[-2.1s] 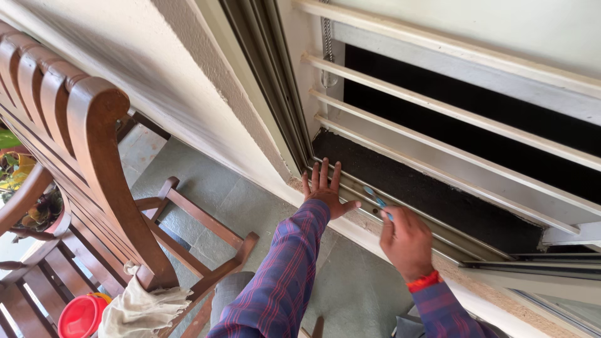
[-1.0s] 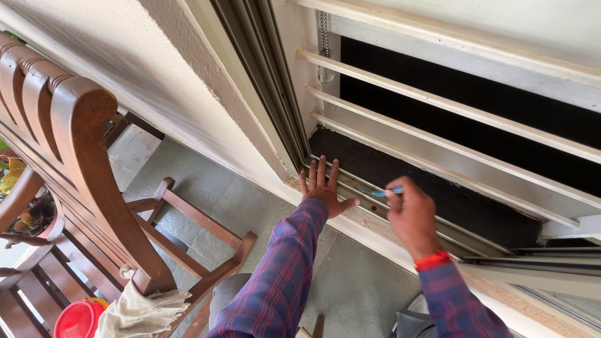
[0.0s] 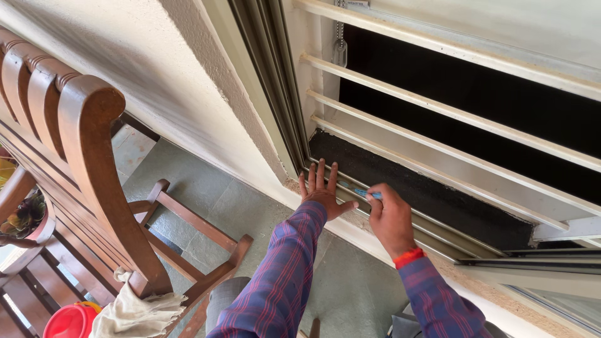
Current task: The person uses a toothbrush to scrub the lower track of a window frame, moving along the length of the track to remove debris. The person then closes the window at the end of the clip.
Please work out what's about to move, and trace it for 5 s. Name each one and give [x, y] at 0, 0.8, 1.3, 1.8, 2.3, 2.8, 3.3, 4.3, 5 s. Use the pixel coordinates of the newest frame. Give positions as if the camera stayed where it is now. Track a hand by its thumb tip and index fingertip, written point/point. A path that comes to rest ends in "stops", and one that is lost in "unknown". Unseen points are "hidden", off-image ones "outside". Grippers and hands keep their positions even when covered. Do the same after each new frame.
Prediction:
blue toothbrush: [370, 194] [361, 188] [351, 183] [345, 178] [324, 170] [322, 166] [315, 171] [387, 208] [379, 204]
left hand: [359, 206]/[335, 163] [351, 203]/[306, 185] [360, 202]/[308, 175] [358, 202]/[313, 177] [348, 205]/[335, 176] [353, 201]/[334, 172] [354, 202]/[335, 174] [364, 209]/[335, 203] [355, 204]/[322, 173]
right hand: [371, 195]/[372, 193] [368, 189]/[367, 186] [356, 182]/[356, 180] [353, 179]/[355, 176] [330, 171]/[328, 168] [327, 167]/[326, 163] [321, 182]/[316, 175] [388, 214]/[388, 206] [382, 218]/[378, 206]

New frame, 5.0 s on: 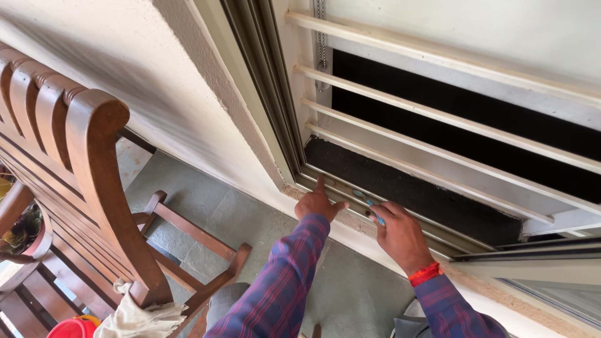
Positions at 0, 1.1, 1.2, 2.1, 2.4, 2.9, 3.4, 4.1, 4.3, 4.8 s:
blue toothbrush: [372, 206] [344, 190] [344, 188] [361, 204] [325, 233] [341, 226] [391, 209] [332, 177] [344, 180] [364, 202]
left hand: [349, 208]/[316, 177] [344, 205]/[318, 176] [344, 206]/[317, 175] [333, 217]/[321, 184] [285, 230]/[300, 216] [274, 229]/[298, 210] [285, 227]/[301, 208] [290, 229]/[304, 206] [293, 230]/[306, 205] [296, 233]/[316, 207]
right hand: [376, 220]/[371, 208] [348, 200]/[346, 192] [344, 194]/[342, 188] [357, 208]/[354, 206] [327, 236]/[324, 231] [346, 235]/[342, 228] [391, 212]/[388, 206] [333, 181]/[332, 177] [348, 181]/[346, 181] [368, 208]/[363, 200]

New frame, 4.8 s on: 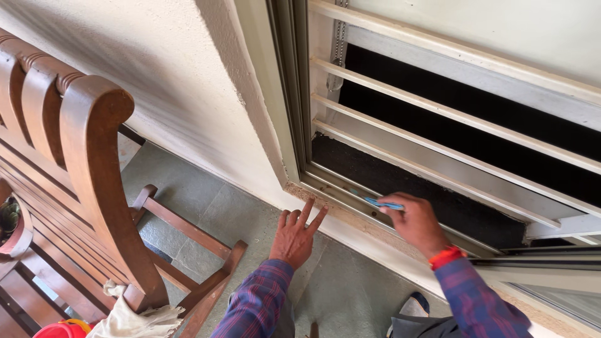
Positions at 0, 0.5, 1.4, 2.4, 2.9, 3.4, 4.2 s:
blue toothbrush: [377, 203] [344, 184] [388, 198] [365, 196] [339, 171] [385, 196] [445, 218]
left hand: [303, 233]/[325, 206] [302, 232]/[324, 204] [304, 231]/[326, 205] [307, 230]/[324, 203] [307, 232]/[325, 203] [317, 224]/[322, 206] [346, 228]/[349, 203]
right hand: [382, 209]/[376, 201] [355, 197]/[350, 192] [392, 201]/[387, 197] [375, 205]/[369, 196] [347, 171]/[340, 170] [396, 189]/[391, 188] [457, 219]/[451, 217]

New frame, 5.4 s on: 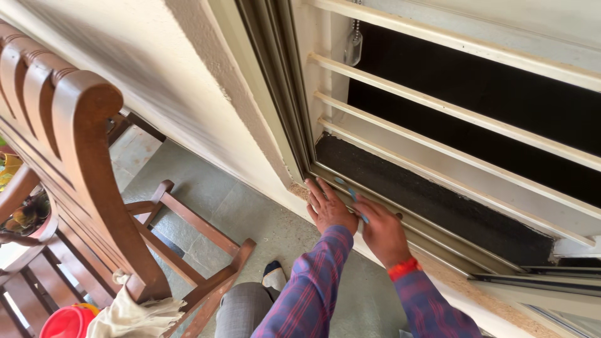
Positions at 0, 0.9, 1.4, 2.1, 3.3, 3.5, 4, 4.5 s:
blue toothbrush: [353, 196] [406, 214] [394, 212] [367, 199] [331, 195] [352, 193] [357, 214] [355, 206]
left hand: [357, 212]/[314, 177] [354, 212]/[313, 177] [308, 208]/[316, 182] [324, 207]/[332, 191] [311, 220]/[316, 179] [311, 218]/[315, 181] [317, 213]/[324, 184] [319, 203]/[327, 183]
right hand: [365, 217]/[355, 204] [416, 217]/[411, 210] [405, 213]/[403, 207] [372, 196]/[371, 193] [336, 198]/[336, 193] [360, 197]/[361, 191] [374, 232]/[364, 219] [374, 228]/[362, 216]

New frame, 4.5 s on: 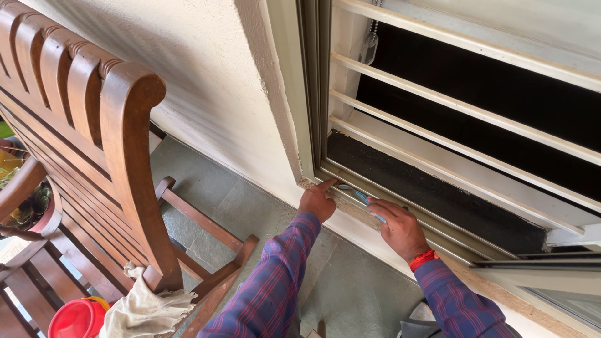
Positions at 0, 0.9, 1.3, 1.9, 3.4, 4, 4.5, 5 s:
blue toothbrush: [363, 198] [357, 201] [321, 233] [334, 203] [337, 185] [340, 177] [341, 184] [348, 189]
left hand: [327, 196]/[334, 177] [332, 190]/[337, 181] [303, 228]/[309, 222] [297, 227]/[303, 209] [315, 215]/[309, 182] [319, 216]/[315, 182] stops
right hand: [382, 219]/[371, 207] [378, 223]/[364, 213] [333, 253]/[326, 243] [343, 213]/[339, 203] [346, 186]/[341, 180] [348, 178]/[345, 175] [351, 187]/[346, 182] [355, 192]/[353, 187]

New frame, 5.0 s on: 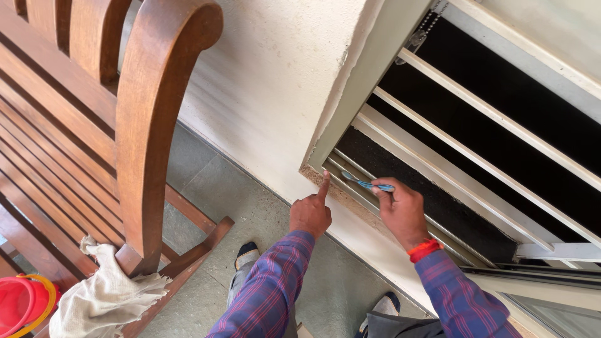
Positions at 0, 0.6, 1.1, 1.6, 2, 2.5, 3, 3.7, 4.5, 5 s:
blue toothbrush: [368, 185] [394, 202] [377, 196] [367, 187] [377, 183] [369, 183] [392, 200] [356, 209] [421, 226] [406, 212]
left hand: [321, 208]/[324, 172] [322, 208]/[326, 171] [321, 207]/[326, 170] [321, 207]/[326, 170] [321, 207]/[325, 170] [320, 206]/[325, 169] [336, 209]/[336, 173] [308, 201]/[329, 190] [319, 202]/[338, 187] [323, 206]/[341, 185]
right hand: [376, 190]/[374, 184] [401, 204]/[400, 199] [384, 204]/[384, 197] [379, 201]/[373, 192] [387, 187]/[385, 181] [384, 190]/[376, 183] [402, 199]/[396, 195] [366, 208]/[363, 204] [434, 233]/[430, 226] [419, 219]/[413, 212]

